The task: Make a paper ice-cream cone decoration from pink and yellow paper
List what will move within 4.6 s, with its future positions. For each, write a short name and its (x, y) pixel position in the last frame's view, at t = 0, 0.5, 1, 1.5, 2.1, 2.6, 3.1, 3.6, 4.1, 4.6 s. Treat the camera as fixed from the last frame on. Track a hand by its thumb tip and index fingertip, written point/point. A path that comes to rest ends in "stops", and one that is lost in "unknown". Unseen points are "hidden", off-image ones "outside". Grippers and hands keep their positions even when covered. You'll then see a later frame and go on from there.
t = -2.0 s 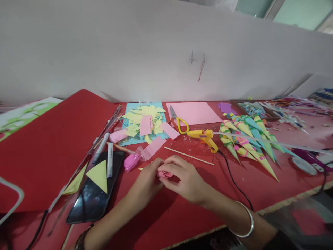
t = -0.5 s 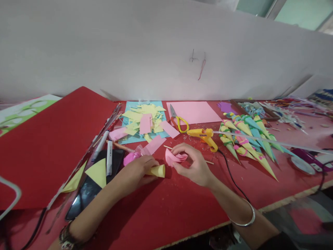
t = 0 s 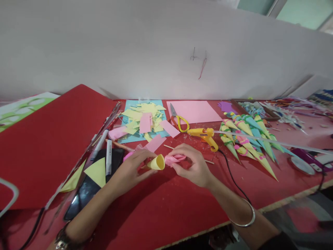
pink paper swirl: (174, 160) (172, 161) (173, 161) (172, 162) (172, 162) (173, 162) (172, 164) (170, 161) (169, 162) (161, 170)
yellow paper cone: (157, 163) (159, 166) (157, 168) (156, 167) (156, 166) (158, 165) (159, 167) (157, 165) (158, 166) (156, 170)
left hand: (157, 168)/(158, 161) (161, 170)/(160, 163) (161, 173)/(160, 163) (159, 170)/(159, 163) (159, 170)/(159, 165) (157, 169)/(159, 163) (157, 170)/(161, 163) (158, 170)/(161, 160) (159, 170)/(163, 158) (162, 171)/(167, 167)
right hand: (173, 163)/(168, 158) (170, 166)/(170, 160) (169, 164)/(168, 160) (168, 165)/(168, 164) (170, 166)/(167, 164) (169, 167)/(167, 165) (169, 168)/(164, 166) (172, 166)/(166, 156) (168, 168)/(164, 159) (165, 176)/(158, 164)

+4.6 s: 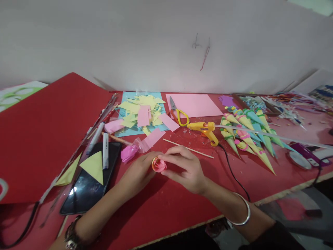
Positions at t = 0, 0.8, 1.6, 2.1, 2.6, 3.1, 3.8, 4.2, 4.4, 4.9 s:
pink paper swirl: (160, 165) (159, 181) (166, 167) (162, 170) (164, 176) (167, 175) (169, 173) (175, 174) (176, 178) (173, 182)
yellow paper cone: (154, 165) (152, 177) (158, 170) (156, 173) (158, 173) (161, 173) (162, 174) (167, 172) (168, 177) (166, 180)
left hand: (161, 166)/(166, 162) (164, 181)/(170, 171) (167, 179)/(170, 178) (164, 179)/(166, 180) (167, 186)/(166, 182) (165, 175)/(163, 175) (166, 171)/(168, 172) (168, 173)/(165, 176) (166, 174)/(168, 177) (162, 176)/(165, 180)
right hand: (164, 171)/(157, 158) (156, 195)/(151, 172) (156, 181)/(157, 167) (157, 183)/(156, 168) (158, 190)/(152, 171) (156, 191)/(150, 169) (157, 192)/(155, 173) (157, 199)/(155, 178) (156, 196)/(163, 191) (153, 194)/(161, 192)

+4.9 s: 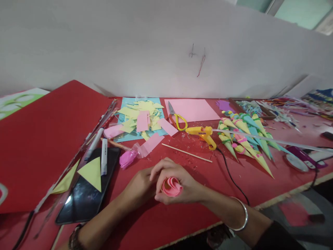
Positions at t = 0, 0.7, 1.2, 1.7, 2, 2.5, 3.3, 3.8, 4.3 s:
pink paper swirl: (172, 187) (170, 191) (170, 189) (160, 173) (164, 161) (152, 157) (152, 161) (154, 167) (155, 178)
yellow paper cone: (165, 185) (163, 188) (162, 187) (167, 175) (170, 164) (162, 162) (163, 166) (163, 168) (164, 180)
left hand: (161, 181)/(164, 186) (162, 184)/(170, 184) (163, 181)/(172, 181) (165, 182)/(166, 184) (163, 176)/(166, 170) (145, 163)/(147, 154) (140, 165)/(142, 158) (158, 178)/(157, 155) (163, 183)/(164, 169)
right hand: (152, 200)/(160, 198) (150, 218)/(151, 200) (151, 210)/(155, 198) (154, 188)/(152, 175) (160, 171)/(160, 165) (159, 177)/(154, 159) (156, 174)/(151, 159) (155, 177)/(150, 164) (155, 183)/(152, 178)

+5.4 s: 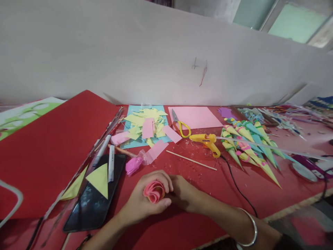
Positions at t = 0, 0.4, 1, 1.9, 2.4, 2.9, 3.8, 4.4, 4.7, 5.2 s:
pink paper swirl: (154, 192) (163, 175) (154, 167) (150, 153) (151, 163) (155, 157) (169, 158) hidden hidden hidden
yellow paper cone: (162, 191) (164, 185) (157, 179) (156, 165) (157, 179) (160, 173) (178, 168) hidden hidden hidden
plastic bag of pink clay: (135, 164) (135, 164) (135, 164) (135, 164) (135, 164) (135, 164) (142, 155) (154, 168) (159, 171) (162, 171)
left hand: (175, 201)/(168, 196) (172, 192)/(171, 183) (165, 184)/(165, 177) (161, 168)/(163, 168) (167, 164)/(161, 140) (152, 154)/(148, 131) (141, 158)/(144, 152) (153, 172)/(162, 157) (151, 170)/(166, 156) (161, 173)/(168, 153)
right hand: (158, 199)/(155, 196) (157, 190)/(162, 200) (156, 189)/(159, 197) (156, 180)/(161, 188) (156, 195)/(159, 203) (158, 191)/(158, 201) (182, 170)/(186, 176) (160, 169)/(152, 165) (156, 177)/(151, 172) (160, 177)/(159, 177)

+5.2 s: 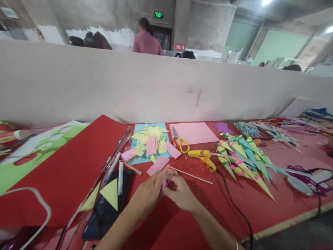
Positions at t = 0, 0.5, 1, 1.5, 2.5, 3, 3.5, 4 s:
plastic bag of pink clay: (165, 185) (164, 180) (161, 175) (159, 179) (146, 180) (149, 184) (149, 188) (146, 183)
small piece of pink clay: hidden hidden hidden hidden (173, 171) (165, 180) (166, 179) (173, 176)
left hand: (164, 187)/(169, 169) (162, 173)/(166, 170) (163, 176)/(161, 157) (162, 179)/(165, 172) (148, 176)/(151, 173) (150, 181)/(155, 176) (151, 185)/(155, 178) (145, 182)/(143, 177)
right hand: (163, 190)/(162, 190) (172, 175)/(169, 184) (171, 180)/(165, 174) (163, 187)/(159, 178) (176, 171)/(177, 166) (163, 182)/(164, 181) (163, 184)/(160, 177) (170, 180)/(165, 173)

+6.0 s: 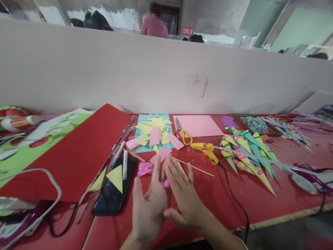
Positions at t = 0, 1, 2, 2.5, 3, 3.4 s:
small piece of pink clay: (166, 183) hidden (171, 178) (168, 178) (166, 188) (161, 194)
left hand: (141, 172)/(162, 154) (149, 178)/(172, 162) (173, 178)/(173, 180) (173, 179)/(172, 186) (172, 186)/(165, 197) (167, 187)/(157, 201)
right hand: (159, 227)/(163, 173) (154, 224)/(154, 181) (171, 180)/(164, 172) (170, 185)/(163, 177) (168, 191)/(162, 187) (160, 198)/(156, 190)

